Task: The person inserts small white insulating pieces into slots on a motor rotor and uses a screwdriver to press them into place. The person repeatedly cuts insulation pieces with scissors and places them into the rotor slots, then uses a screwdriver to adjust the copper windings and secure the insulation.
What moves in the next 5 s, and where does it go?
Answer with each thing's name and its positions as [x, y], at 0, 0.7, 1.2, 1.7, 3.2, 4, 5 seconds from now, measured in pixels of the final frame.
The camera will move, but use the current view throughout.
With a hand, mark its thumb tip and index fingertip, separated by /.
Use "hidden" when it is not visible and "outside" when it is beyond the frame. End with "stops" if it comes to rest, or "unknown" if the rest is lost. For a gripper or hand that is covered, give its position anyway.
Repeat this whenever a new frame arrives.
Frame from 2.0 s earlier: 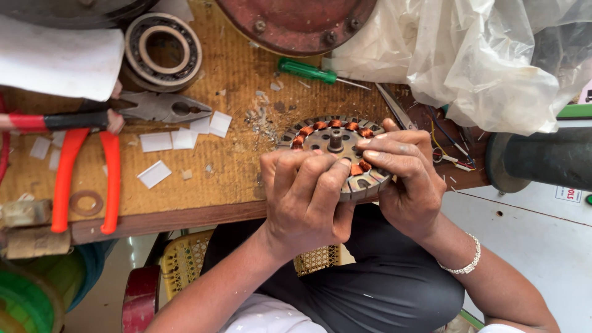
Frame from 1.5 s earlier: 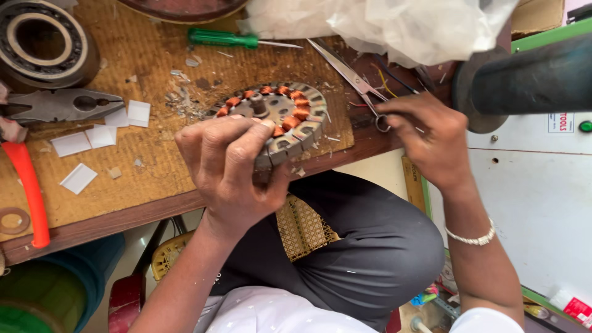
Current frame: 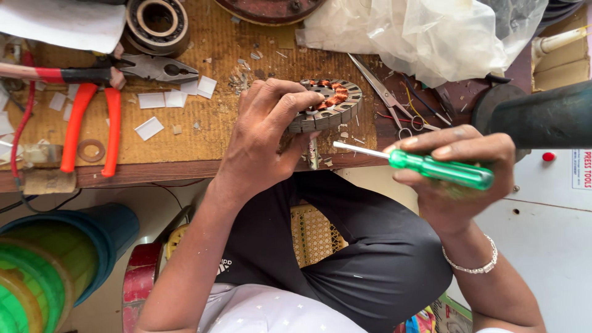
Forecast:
motor rotor with copper windings: [314, 105] [320, 104] [317, 101] [318, 97] [316, 97] [325, 99] [308, 84]
green-handled screwdriver: [418, 164] [395, 148] [372, 165] [393, 142] [404, 120] [410, 78] [419, 117]
left hand: [311, 135]/[318, 96] [318, 134]/[327, 97] [315, 128]/[325, 90] [334, 139]/[327, 91] [334, 131]/[320, 97] [337, 120]/[336, 89] [309, 103]/[313, 66]
right hand: [399, 166]/[449, 143] [373, 147]/[413, 136] [351, 157]/[381, 150] [367, 136]/[385, 127] [368, 117]/[392, 97] [405, 81]/[403, 75] [398, 118]/[413, 94]

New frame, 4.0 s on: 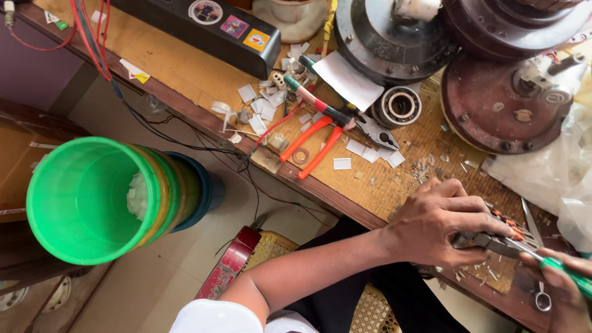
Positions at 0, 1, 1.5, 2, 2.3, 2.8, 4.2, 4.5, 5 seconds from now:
motor rotor with copper windings: [486, 233] [484, 215] [489, 216] [483, 198] [484, 204] [482, 203] [473, 215] [469, 213] [470, 207]
green-handled screwdriver: [557, 266] outside [576, 275] [591, 274] outside [587, 263] [503, 235] stops
left hand: [485, 255]/[505, 233] [471, 227]/[499, 207] [481, 235]/[519, 213] [471, 214]/[506, 189] [466, 215]/[503, 193] [465, 215]/[506, 193] [458, 229]/[492, 206] [451, 217]/[482, 204] [471, 227]/[483, 171]
right hand: [549, 265]/[548, 258] [587, 295]/outside [553, 254]/[571, 255] [578, 264]/outside outside [565, 244]/[584, 243] [478, 235]/[501, 196] [477, 234]/[490, 195] [492, 255]/[544, 216]

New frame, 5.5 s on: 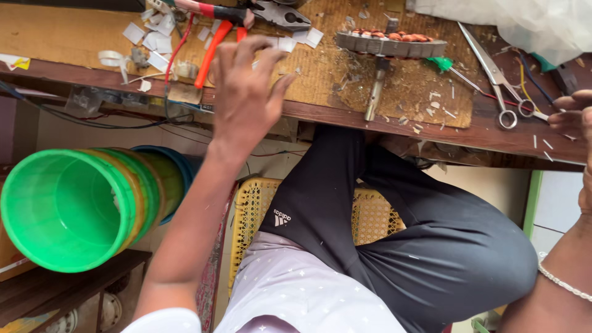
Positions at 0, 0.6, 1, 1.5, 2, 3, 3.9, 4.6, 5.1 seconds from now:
metal scissors: [494, 74] [494, 74] [505, 76] [504, 77] [526, 140] [479, 128] outside [505, 126] [488, 134]
small white insulation piece: hidden [305, 99] [267, 98] [337, 142] [497, 102] [478, 91] [511, 149] [504, 95] [490, 97]
left hand: [292, 76]/[281, 50] [306, 118]/[301, 95] [271, 102]/[261, 94] [334, 139]/[339, 132] [493, 95]/[498, 87] [478, 77]/[478, 76] [497, 155]/[508, 131] [500, 90]/[502, 84] [487, 90]/[490, 85]
right hand: [584, 111]/[572, 103] [549, 127]/[552, 116] [512, 118]/[535, 91] [540, 111]/[551, 80] [474, 217]/[472, 185] [460, 201]/[447, 179] [528, 144]/[557, 139] [470, 210]/[458, 166] [467, 214]/[457, 183]

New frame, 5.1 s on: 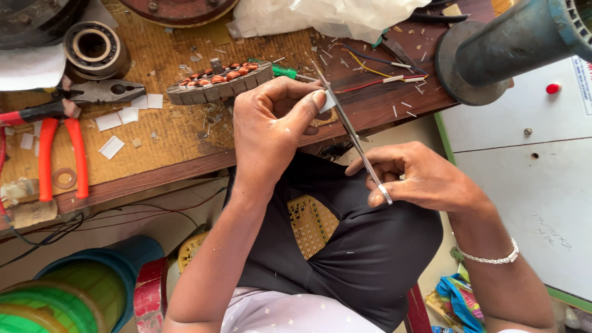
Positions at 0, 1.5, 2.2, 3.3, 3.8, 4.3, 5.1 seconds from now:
metal scissors: [348, 128] [367, 58] stops
small white insulation piece: [327, 101] [315, 145] [317, 148] [352, 129] [336, 160] [335, 156] [321, 161]
left hand: [320, 97]/[322, 89] [308, 144]/[307, 139] [311, 145]/[313, 141] [339, 139]/[343, 128] [330, 169]/[328, 158] [326, 158]/[322, 158] [316, 157]/[312, 153]
right hand: [369, 204]/[353, 175] [320, 149]/[323, 138] [327, 150]/[331, 138] [357, 126]/[363, 115] [333, 166]/[348, 157] [340, 165]/[340, 144] [332, 163]/[332, 147]

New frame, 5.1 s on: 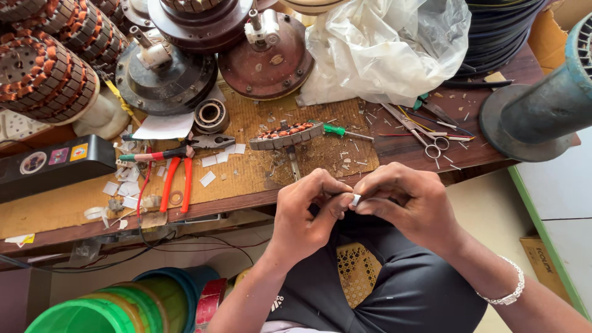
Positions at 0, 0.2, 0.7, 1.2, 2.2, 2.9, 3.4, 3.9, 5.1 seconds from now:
small white insulation piece: [355, 200] [357, 195] [366, 215] [357, 202] [343, 173] [312, 138] [308, 142] [298, 145] [299, 142]
left hand: [351, 196]/[347, 192] [350, 196]/[343, 191] [365, 226]/[361, 205] [350, 209]/[343, 201] [291, 155]/[285, 135] [299, 155]/[290, 135] [299, 154]/[291, 133] [296, 158]/[286, 135] [295, 153]/[297, 132]
right hand: [364, 204]/[365, 191] [362, 200]/[360, 189] [376, 209]/[376, 207] [363, 202]/[363, 203] [344, 163]/[352, 164] [319, 135]/[320, 132] [316, 142]/[313, 137] [308, 146]/[306, 143] [313, 152]/[298, 140]

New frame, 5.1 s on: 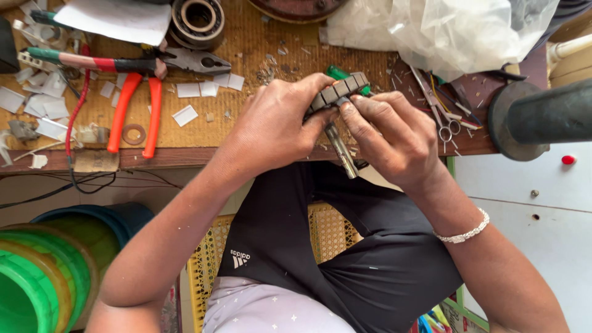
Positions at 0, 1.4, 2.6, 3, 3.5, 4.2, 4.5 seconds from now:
motor rotor with copper windings: [331, 96] [345, 87] [339, 91] [337, 87] [344, 71] [335, 81] [332, 77]
small white insulation piece: [340, 102] [353, 94] [349, 96] hidden hidden hidden hidden
left hand: [327, 114]/[336, 85] [326, 107]/[327, 95] [326, 105]/[319, 90] [324, 102]/[318, 85] [339, 91]/[333, 69] [322, 99]/[324, 77] [323, 95]/[324, 72]
right hand: [352, 119]/[346, 101] [361, 94]/[365, 97] [363, 99]/[357, 92] [360, 101]/[356, 93] [366, 96]/[359, 77] [362, 105]/[352, 81] [371, 106]/[355, 78]

